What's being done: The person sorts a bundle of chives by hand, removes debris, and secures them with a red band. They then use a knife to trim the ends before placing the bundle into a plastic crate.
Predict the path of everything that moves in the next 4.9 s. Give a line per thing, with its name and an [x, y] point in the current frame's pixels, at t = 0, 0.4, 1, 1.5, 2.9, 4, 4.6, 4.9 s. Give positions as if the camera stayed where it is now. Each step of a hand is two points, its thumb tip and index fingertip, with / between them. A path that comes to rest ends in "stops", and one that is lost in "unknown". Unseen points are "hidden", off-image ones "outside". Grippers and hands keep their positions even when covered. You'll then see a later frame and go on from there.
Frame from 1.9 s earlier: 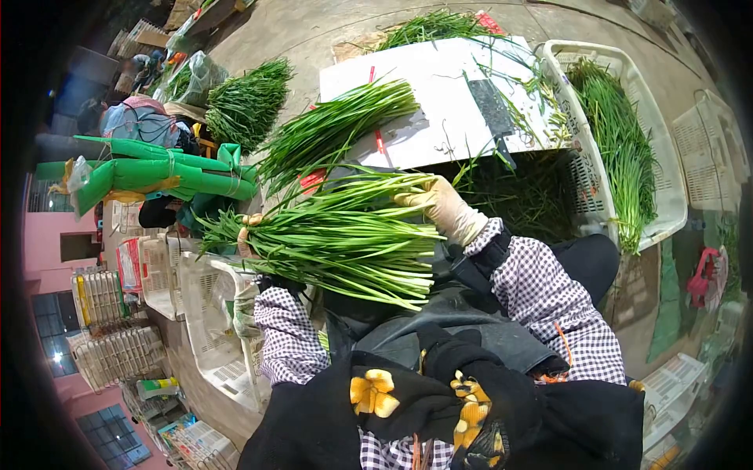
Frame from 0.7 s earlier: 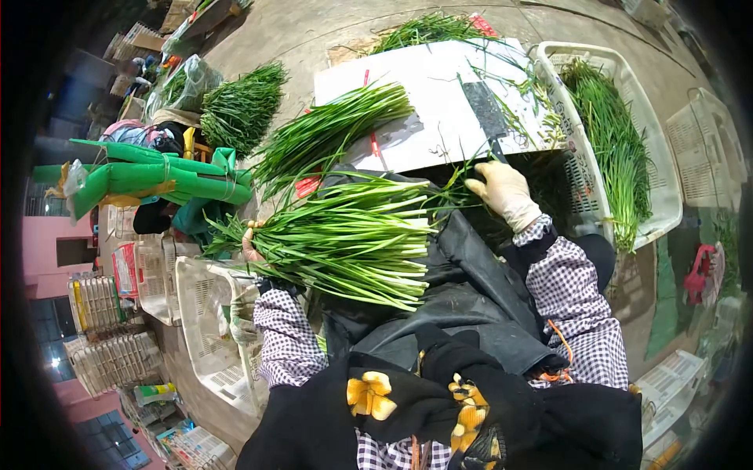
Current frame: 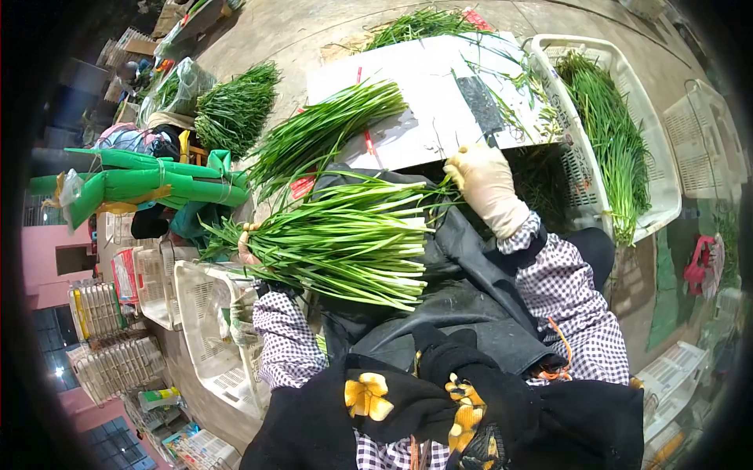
bunch of green chives: [332, 240] [329, 244] [329, 242] [329, 242] [318, 229] stops
left hand: [243, 234]/[242, 228] [245, 236]/[245, 227] [242, 238]/[244, 226] [243, 235]/[247, 226] [257, 229]/[272, 224] [243, 238]/[253, 227] [231, 229]/[242, 217] [237, 231]/[245, 218]
right hand: [447, 167]/[452, 163] [410, 200]/[398, 190] [475, 185]/[478, 182] [391, 204]/[377, 196] [411, 248]/[412, 265] [479, 193]/[481, 179] [393, 214]/[385, 213] [410, 208]/[399, 209]

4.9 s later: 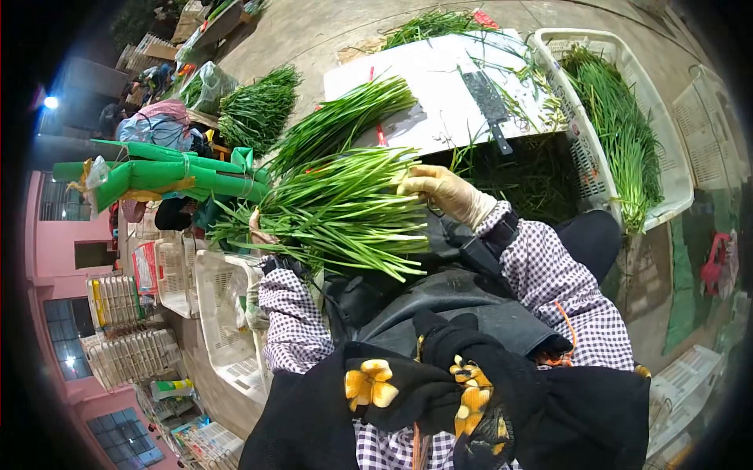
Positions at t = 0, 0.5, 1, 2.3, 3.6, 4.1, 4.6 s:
bunch of green chives: [332, 214] [335, 209] [329, 209] [332, 215] [335, 217] [335, 212] [314, 223]
left hand: [255, 213]/[263, 202] [256, 213]/[263, 204] [255, 208]/[267, 200] [249, 208]/[260, 199] [265, 211]/[272, 199] [268, 225]/[271, 207] [218, 216]/[218, 212]
right hand: [408, 183]/[399, 185] [440, 191]/[448, 185] [381, 210]/[383, 198] [426, 169]/[424, 163] [469, 203]/[475, 192] [392, 206]/[383, 200] [412, 157]/[409, 127]

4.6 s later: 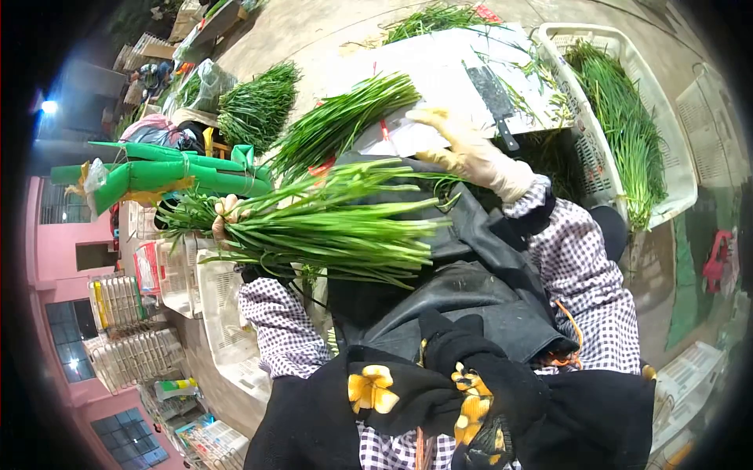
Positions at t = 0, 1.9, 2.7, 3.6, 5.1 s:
bunch of green chives: [318, 223] [292, 177] [464, 87] outside [594, 48]
left hand: [219, 218]/[218, 213] [202, 134]/[204, 125] outside [288, 3]/outside [596, 237]/[615, 194]
right hand: [420, 155]/[416, 124] [386, 242]/[357, 206] [504, 228]/[498, 192] [606, 149]/[603, 97] unknown

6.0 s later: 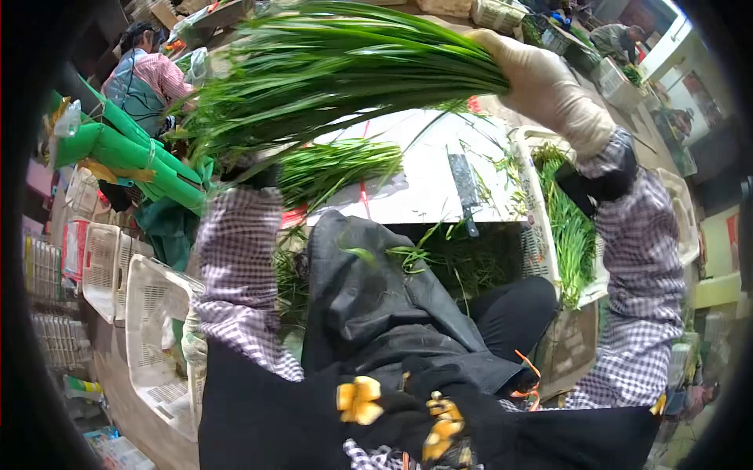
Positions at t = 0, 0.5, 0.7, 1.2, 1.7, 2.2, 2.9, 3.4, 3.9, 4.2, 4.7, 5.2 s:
bunch of green chives: [347, 73] [321, 158] [321, 158] [342, 149] [347, 151] [330, 153] [338, 155] [341, 153] [324, 153] [322, 159] [320, 159] [314, 162]
red band: [364, 192] [364, 192] [364, 192] [364, 192] [364, 192] [364, 192] [364, 192] [364, 192] [364, 192] [364, 192] [361, 127] [360, 134]
left hand: [269, 105]/[255, 79] [188, 178]/[187, 163] [293, 149]/[293, 123] [367, 158]/[366, 128] [365, 162]/[368, 127] [366, 169]/[369, 143] [365, 170]/[365, 140] [364, 179]/[366, 136] [364, 176]/[364, 142] stops
right hand: [485, 62]/[464, 40] [358, 126]/[359, 130] [364, 143]/[367, 135] [393, 125]/[391, 113] [401, 118]/[396, 112] [377, 159]/[367, 133] [373, 176]/[372, 175] [387, 173]/[384, 169] [370, 143]/[374, 139] [365, 121]/[369, 121] [355, 120]/[361, 121] [361, 126]/[361, 127]

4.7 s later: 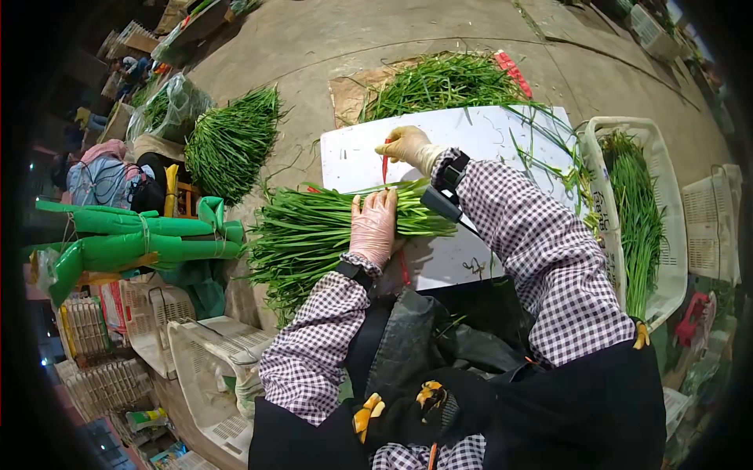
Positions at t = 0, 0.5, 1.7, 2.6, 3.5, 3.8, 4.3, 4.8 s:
red band: [385, 167] [384, 171] [382, 175] [389, 177] [381, 177] [383, 196] [402, 260] [399, 194]
right hand: [374, 153]/[383, 150] [385, 153]/[385, 153] [376, 159]/[380, 159] [389, 162]/[390, 157] [378, 178]/[368, 169] [390, 197]/[378, 190] [418, 273]/[409, 267] [429, 242]/[429, 240]

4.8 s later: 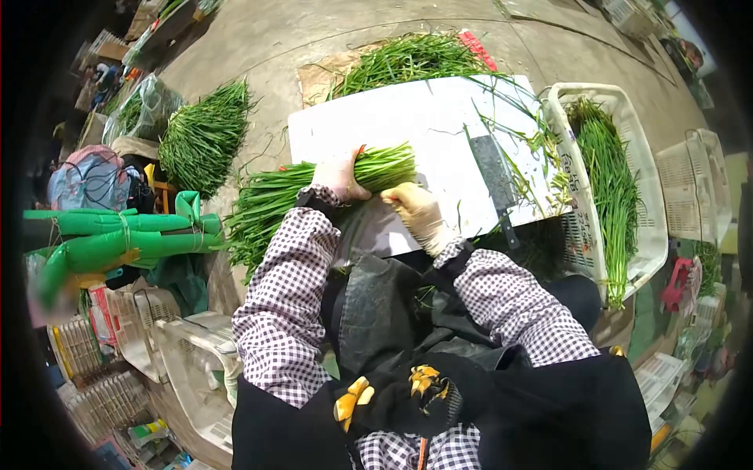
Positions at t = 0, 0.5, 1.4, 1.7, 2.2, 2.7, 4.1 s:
bunch of green chives: [308, 190] [314, 183] [286, 202] [297, 207] [296, 203] [297, 200] [290, 182]
red band: [359, 155] [362, 167] [360, 162] [372, 208] [369, 193] [356, 172] [349, 151]
left hand: [367, 196]/[357, 151] [366, 186]/[361, 152] [369, 194]/[351, 158] [364, 195]/[348, 155] [368, 196]/[353, 162] [362, 179]/[353, 145] [352, 140]/[349, 138]
right hand: [391, 198]/[390, 196] [369, 182]/[372, 182] [362, 155]/[367, 153] [362, 149]/[369, 146] [365, 164]/[373, 164] [365, 174]/[363, 165] [353, 159]/[353, 148]

